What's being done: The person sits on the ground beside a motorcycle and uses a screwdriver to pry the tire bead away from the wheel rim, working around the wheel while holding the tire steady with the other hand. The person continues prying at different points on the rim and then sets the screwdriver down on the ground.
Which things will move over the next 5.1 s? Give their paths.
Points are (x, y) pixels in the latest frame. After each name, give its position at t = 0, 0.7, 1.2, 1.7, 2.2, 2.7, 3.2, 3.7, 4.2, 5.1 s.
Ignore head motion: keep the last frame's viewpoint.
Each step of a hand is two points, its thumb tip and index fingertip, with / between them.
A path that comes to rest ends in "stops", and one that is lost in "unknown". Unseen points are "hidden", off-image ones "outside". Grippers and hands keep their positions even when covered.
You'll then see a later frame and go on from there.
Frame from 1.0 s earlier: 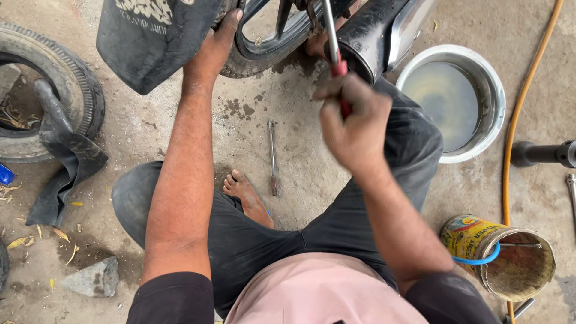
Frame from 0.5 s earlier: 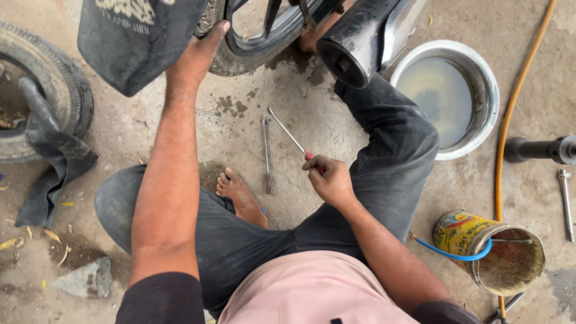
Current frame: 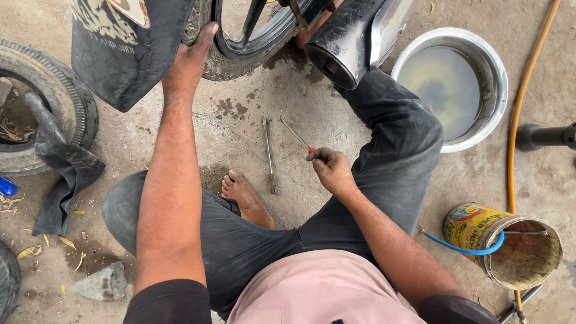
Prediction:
red-handled screwdriver: (303, 142) (305, 129) (303, 127) (304, 128) (262, 111) (293, 132) (308, 136) (278, 146) stops
motorcycle rear wheel with tire: (245, 38) (244, 37) (244, 43) (243, 48) (243, 42) (248, 41) (246, 43) (251, 38) (260, 32) (255, 37)
left hand: (215, 35)/(193, 26) (170, 30)/(167, 20) (167, 37)/(158, 25) (172, 39)/(163, 27) (178, 32)/(169, 20) (173, 24)/(164, 14) (184, 14)/(185, 21) (225, 20)/(205, 8) (198, 21)/(198, 27) (191, 27)/(190, 31)
right hand: (317, 161)/(310, 159) (319, 152)/(314, 150) (319, 153)/(313, 150) (312, 154)/(312, 151) (275, 144)/(297, 154) (301, 160)/(318, 170) (299, 148)/(313, 154) (266, 106)/(272, 85) (241, 81)/(250, 37) (237, 77)/(252, 34)

